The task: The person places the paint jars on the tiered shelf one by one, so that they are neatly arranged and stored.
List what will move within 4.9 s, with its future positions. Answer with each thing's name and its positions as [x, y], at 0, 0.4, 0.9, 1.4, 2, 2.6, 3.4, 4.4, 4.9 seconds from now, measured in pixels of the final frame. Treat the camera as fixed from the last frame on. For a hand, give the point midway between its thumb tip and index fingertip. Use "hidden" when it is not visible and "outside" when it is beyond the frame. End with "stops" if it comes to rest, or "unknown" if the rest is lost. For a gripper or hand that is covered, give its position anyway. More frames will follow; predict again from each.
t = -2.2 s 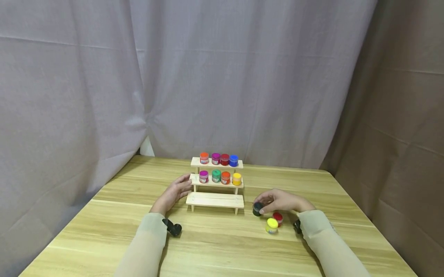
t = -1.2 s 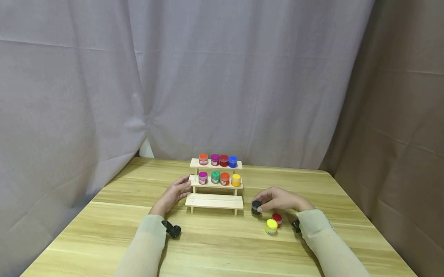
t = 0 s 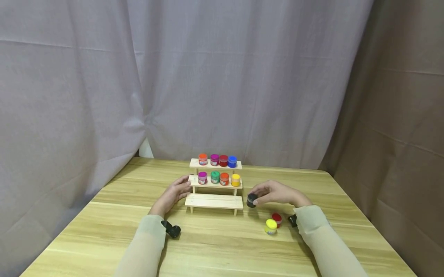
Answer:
black paint jar: [252, 200] [245, 198] [238, 199] [229, 200] [217, 201] [208, 199] [202, 198] stops
right hand: [259, 199] [252, 196] [246, 197] [237, 198] [224, 200] [215, 197] [207, 196] [218, 196] [233, 196]

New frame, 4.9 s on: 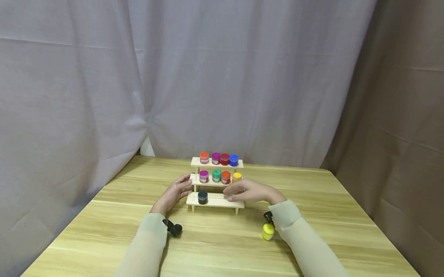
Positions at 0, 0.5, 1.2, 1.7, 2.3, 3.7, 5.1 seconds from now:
red paint jar: [277, 219] [277, 219] [277, 219] [276, 218] [273, 212] [263, 200] [223, 201]
right hand: [234, 195] [251, 194] [279, 208] [280, 208] [280, 208] [270, 197] [229, 199]

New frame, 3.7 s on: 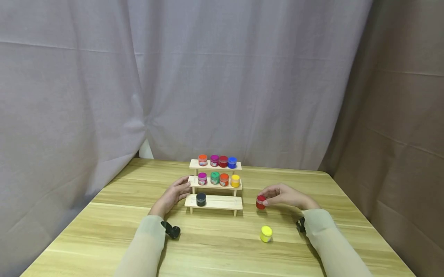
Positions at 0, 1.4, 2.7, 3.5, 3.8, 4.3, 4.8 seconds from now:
red paint jar: [261, 202] [221, 202] [217, 199] stops
right hand: [268, 199] [228, 201] [224, 196] [232, 196] [238, 194] [257, 201] [270, 218]

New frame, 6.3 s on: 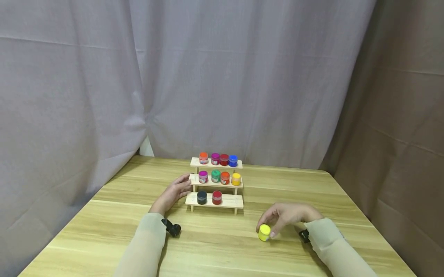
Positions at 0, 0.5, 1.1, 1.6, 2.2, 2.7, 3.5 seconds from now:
lemon-yellow paint jar: [264, 232] [261, 226] [258, 220] [257, 216] [250, 207] [239, 202] [231, 200]
right hand: [271, 231] [268, 225] [266, 218] [264, 214] [257, 206] [246, 201] [238, 199]

